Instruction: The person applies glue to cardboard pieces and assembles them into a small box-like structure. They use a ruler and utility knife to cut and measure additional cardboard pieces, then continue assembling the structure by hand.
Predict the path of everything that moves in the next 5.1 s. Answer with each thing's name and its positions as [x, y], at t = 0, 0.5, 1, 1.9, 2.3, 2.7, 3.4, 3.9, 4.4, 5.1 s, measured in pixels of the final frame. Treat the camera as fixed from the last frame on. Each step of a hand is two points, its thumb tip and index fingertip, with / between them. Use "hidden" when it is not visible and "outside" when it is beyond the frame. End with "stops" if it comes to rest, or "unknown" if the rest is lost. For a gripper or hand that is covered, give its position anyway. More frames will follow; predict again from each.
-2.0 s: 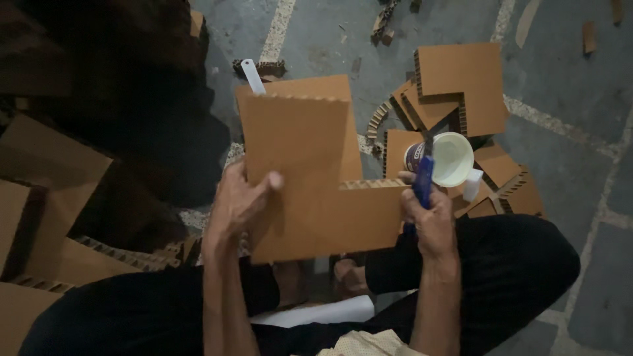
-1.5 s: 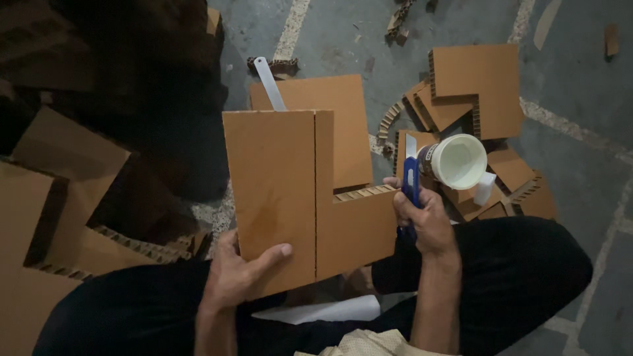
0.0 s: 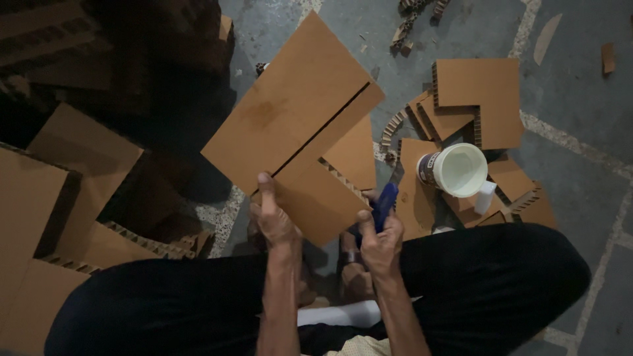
L-shaped honeycomb cardboard piece with stain: [295, 133] [350, 130] [356, 117] [354, 119] [352, 122] [353, 100] [339, 182] [325, 201] [316, 237] [333, 248]
steel ruler: hidden [277, 104] [300, 193] stops
blue utility knife: [385, 205] [355, 229] [337, 127] [340, 136] [405, 168] [362, 158] stops
left hand: [263, 175]/[279, 162] [342, 178]/[292, 144] [352, 182]/[316, 140] [353, 174]/[313, 136] [352, 180]/[312, 136] [356, 173]/[296, 141] [321, 233]/[286, 215] [331, 254]/[308, 248] [319, 277]/[258, 238] [328, 310]/[321, 296]
right hand: [362, 210]/[364, 198] [347, 229]/[341, 227] [355, 143]/[340, 122] [352, 144]/[338, 129] [412, 180]/[404, 165] [366, 167]/[372, 160] [433, 215]/[415, 198] [374, 187]/[382, 161] [350, 245]/[357, 223] [313, 291]/[316, 269]

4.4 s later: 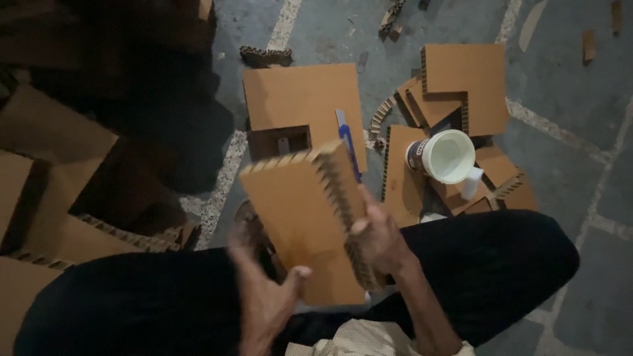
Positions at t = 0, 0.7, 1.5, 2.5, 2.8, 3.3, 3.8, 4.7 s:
L-shaped honeycomb cardboard piece with stain: [309, 222] [326, 232] [318, 237] [344, 222] [353, 206] [356, 206] [344, 213] [346, 213]
long honeycomb cardboard strip: hidden hidden [331, 224] [370, 146] [405, 113] [443, 26] stops
small honeycomb cardboard scrap: hidden hidden hidden hidden hidden hidden [352, 189] [359, 85]
left hand: [313, 264]/[250, 226] [322, 296]/[314, 283] [323, 285]/[323, 249] [326, 262]/[321, 234] [314, 258]/[308, 229] [320, 261]/[309, 235] [313, 261]/[304, 235] [318, 270]/[307, 244]
right hand: [343, 231]/[351, 209] [306, 275]/[309, 254] [339, 234]/[329, 219] [393, 191]/[389, 185] [429, 196]/[427, 169] [372, 216]/[379, 197] [381, 213]/[380, 182] [398, 197]/[389, 183]

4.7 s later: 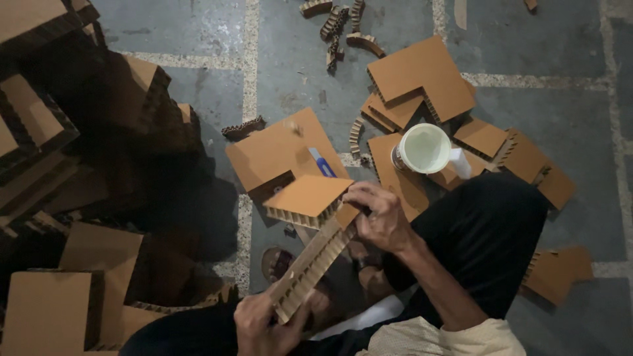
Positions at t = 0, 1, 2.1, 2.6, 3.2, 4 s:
L-shaped honeycomb cardboard piece with stain: [313, 237] [309, 235] [286, 251] [293, 246] [305, 254] [306, 243]
small honeycomb cardboard scrap: [295, 128] [273, 73] stops
left hand: [309, 296]/[293, 276] [278, 267]/[248, 245] [299, 279]/[284, 261] [318, 299]/[310, 255] [324, 289]/[315, 249] [316, 292]/[304, 248]
right hand: [363, 206]/[350, 197] [332, 238]/[337, 203] [306, 270]/[304, 232] [309, 260]/[306, 238] [318, 225]/[317, 229] [344, 241]/[332, 222]

